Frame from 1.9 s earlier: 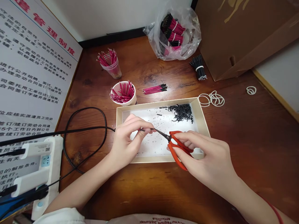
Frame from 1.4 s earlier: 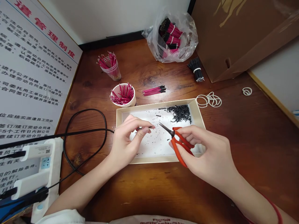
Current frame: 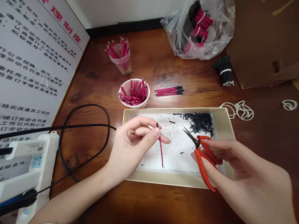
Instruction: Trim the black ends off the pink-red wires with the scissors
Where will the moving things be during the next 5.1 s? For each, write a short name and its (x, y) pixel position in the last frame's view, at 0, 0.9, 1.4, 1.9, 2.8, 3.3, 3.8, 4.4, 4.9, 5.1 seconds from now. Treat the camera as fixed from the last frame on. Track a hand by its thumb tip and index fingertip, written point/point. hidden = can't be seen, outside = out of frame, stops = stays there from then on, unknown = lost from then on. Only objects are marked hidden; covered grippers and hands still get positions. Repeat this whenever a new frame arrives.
red-handled scissors: (199, 146) (195, 145) (191, 148) (201, 82) (198, 155) (190, 155) stops
pink-red wire with black tip: (161, 146) (158, 151) (173, 146) (187, 73) hidden hidden hidden hidden hidden hidden
pink-red wire with black tip: (134, 133) (134, 132) (143, 129) (152, 126) (159, 138) (161, 138) stops
left hand: (162, 128)/(158, 130) (168, 136)/(161, 135) (174, 150)/(174, 153) (151, 127)/(162, 137) (165, 138)/(166, 138) (164, 139)/(167, 139) (164, 139)/(166, 140) (164, 139)/(168, 141) stops
right hand: (200, 152)/(200, 148) (198, 152)/(199, 148) (190, 148)/(198, 152) (191, 90)/(205, 82) (197, 161)/(199, 159) (193, 158)/(193, 162) (192, 158)/(191, 163) (194, 159)/(196, 165) (192, 159)/(196, 167) (191, 159)/(194, 165)

